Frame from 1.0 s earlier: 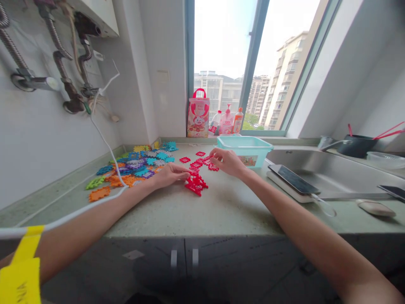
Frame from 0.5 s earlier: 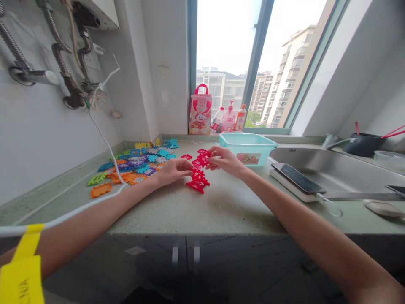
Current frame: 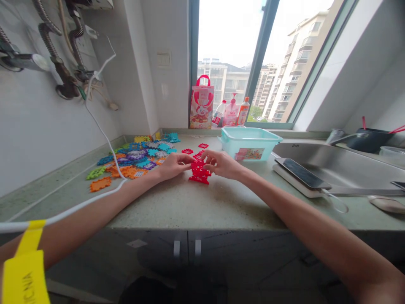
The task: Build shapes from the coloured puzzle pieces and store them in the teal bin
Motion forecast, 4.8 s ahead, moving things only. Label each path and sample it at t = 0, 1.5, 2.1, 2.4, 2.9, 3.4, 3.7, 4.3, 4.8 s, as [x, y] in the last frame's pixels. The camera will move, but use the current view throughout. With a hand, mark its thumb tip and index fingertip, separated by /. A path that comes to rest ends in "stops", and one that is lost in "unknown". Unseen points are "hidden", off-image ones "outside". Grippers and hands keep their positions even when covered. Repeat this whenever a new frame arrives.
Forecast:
red puzzle piece: hidden hidden [199, 156] [199, 156] [188, 161] [181, 161] [183, 156] [184, 150] [188, 156]
red window puzzle piece: hidden hidden [211, 155] [210, 157] [210, 160] [207, 148] [194, 160] [186, 169] [186, 169]
red square puzzle piece: hidden hidden hidden hidden hidden hidden hidden [182, 137] [204, 149]
left hand: [196, 167]/[195, 164] [195, 173]/[196, 169] [191, 177]/[187, 176] [190, 173]/[188, 173] [185, 167]/[182, 166] [184, 170]/[184, 155] [185, 166]/[185, 156] [184, 154]/[186, 145] [189, 156]/[189, 142]
right hand: [203, 168]/[202, 162] [202, 160]/[196, 161] [207, 174]/[213, 177] [209, 164]/[209, 167] [216, 164]/[215, 163] [216, 151]/[211, 147] [205, 158]/[200, 154] [202, 154]/[199, 146] [206, 148]/[204, 147]

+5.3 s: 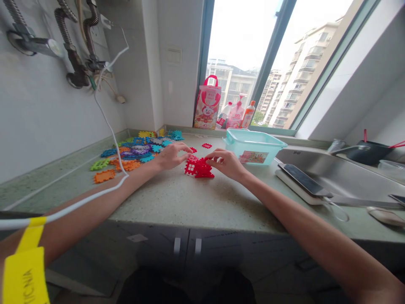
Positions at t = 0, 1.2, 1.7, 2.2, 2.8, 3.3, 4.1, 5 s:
red window puzzle piece: [190, 168] [190, 163] [190, 165] [187, 164] [200, 156] hidden hidden hidden
red square puzzle piece: [204, 163] [224, 211] [220, 204] [227, 201] [212, 151] [207, 157] hidden hidden
left hand: [192, 156]/[193, 154] [197, 171]/[201, 159] [195, 168]/[193, 161] [195, 164]/[195, 162] [201, 154]/[199, 151] [201, 162]/[199, 154] [202, 174]/[202, 153] [207, 174]/[210, 160]
right hand: [207, 159]/[205, 159] [218, 210]/[213, 197] [221, 203]/[218, 198] [218, 208]/[216, 199] [216, 152]/[215, 148] [211, 155]/[210, 153] [210, 161]/[208, 159] [211, 166]/[203, 159]

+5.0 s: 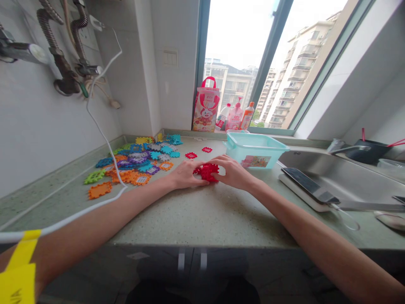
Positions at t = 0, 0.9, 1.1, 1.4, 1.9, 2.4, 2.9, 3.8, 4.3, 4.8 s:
left hand: [210, 183]/[212, 167] [209, 180]/[206, 169] [204, 170]/[203, 167] [203, 173]/[204, 167] [206, 177]/[202, 171] [206, 181]/[204, 173] [205, 180]/[205, 169] [204, 183]/[205, 176] [205, 183]/[204, 178] [205, 186]/[203, 181]
right hand: [213, 173]/[205, 166] [212, 168]/[211, 168] [211, 168]/[212, 168] [210, 170]/[210, 161] [214, 168]/[212, 160] [214, 178]/[218, 177] [212, 181]/[208, 171] [207, 180]/[207, 174] [206, 181]/[210, 178] [206, 182]/[209, 177]

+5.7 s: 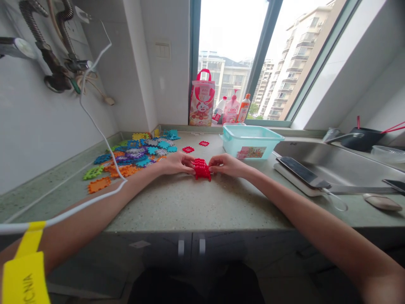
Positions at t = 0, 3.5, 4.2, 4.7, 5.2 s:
small red puzzle piece: [204, 144] [211, 154] [194, 165] stops
small red puzzle piece: [188, 149] hidden [185, 175] [181, 164] [192, 147]
small red puzzle piece: hidden hidden [207, 165] [199, 153] [194, 163]
left hand: [197, 175]/[199, 170] [209, 163]/[212, 155] [190, 174]/[179, 167] [180, 170]/[180, 164] [194, 153]/[192, 145]
right hand: [207, 171]/[210, 171] [237, 295]/[209, 303] [213, 168]/[203, 165] [202, 158]/[200, 153] [200, 167]/[199, 157]

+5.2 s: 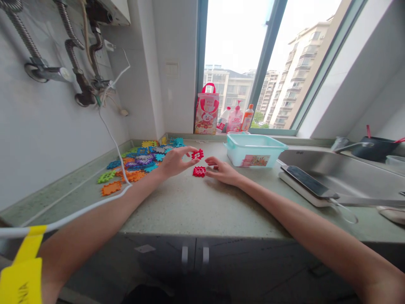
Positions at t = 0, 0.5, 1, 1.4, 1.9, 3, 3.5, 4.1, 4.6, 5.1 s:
small red puzzle piece: [197, 155] [200, 170] [202, 173] [202, 172] [203, 173] hidden hidden hidden hidden hidden
teal puzzle piece: hidden hidden hidden [170, 153] [170, 153] [170, 153] [170, 153] [170, 153] [183, 156] [185, 156]
left hand: [199, 160]/[197, 152] [202, 174]/[204, 172] [180, 147]/[182, 134] [150, 138]/[146, 139] [155, 172]/[150, 164] [199, 176]/[199, 175] [189, 169]/[183, 166] [182, 171]/[188, 167] [187, 162]/[179, 153] [192, 166]/[184, 153]
right hand: [205, 174]/[204, 164] [202, 179]/[201, 171] [206, 178]/[205, 174] [203, 179]/[204, 174] [203, 180]/[205, 174] [247, 135]/[248, 138] [223, 156]/[219, 157] [221, 161]/[217, 161] [203, 178]/[201, 162] [205, 176]/[204, 160]

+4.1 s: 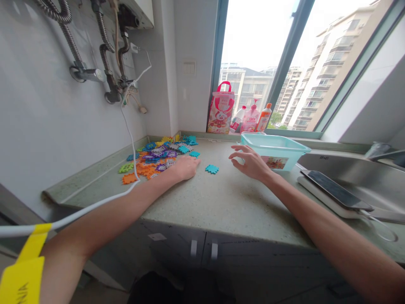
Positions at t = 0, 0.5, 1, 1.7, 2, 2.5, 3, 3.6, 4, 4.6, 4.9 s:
teal puzzle piece: [212, 169] [212, 169] [212, 169] [212, 169] [212, 169] [202, 161] [222, 169] [219, 168] [225, 166] [229, 171] [224, 169]
teal puzzle piece: [194, 155] [194, 155] [194, 155] [194, 155] [194, 155] [203, 159] hidden hidden hidden hidden hidden
teal puzzle piece: [184, 149] [195, 152] [197, 153] [197, 153] [201, 155] hidden hidden hidden hidden hidden hidden
bunch of teal puzzle pieces: [190, 140] [190, 140] [190, 140] [190, 140] [190, 140] [190, 140] [191, 139] hidden hidden [207, 165] [206, 166]
left hand: [194, 167]/[199, 164] [198, 159]/[191, 150] [204, 163]/[196, 150] [202, 160]/[192, 148] [201, 160]/[199, 154] [193, 158]/[199, 151] [208, 147]/[207, 140] [210, 135]/[195, 135] [223, 154]/[220, 150] [207, 179]/[208, 155] [200, 174]/[202, 166]
right hand: [233, 160]/[229, 160] [214, 176]/[213, 160] [216, 174]/[216, 158] [218, 174]/[215, 159] [214, 178]/[212, 161] [198, 164]/[199, 156] [220, 173]/[217, 165] [216, 173]/[214, 164] [221, 167]/[221, 160] [226, 173]/[221, 164] [221, 173]/[213, 160]

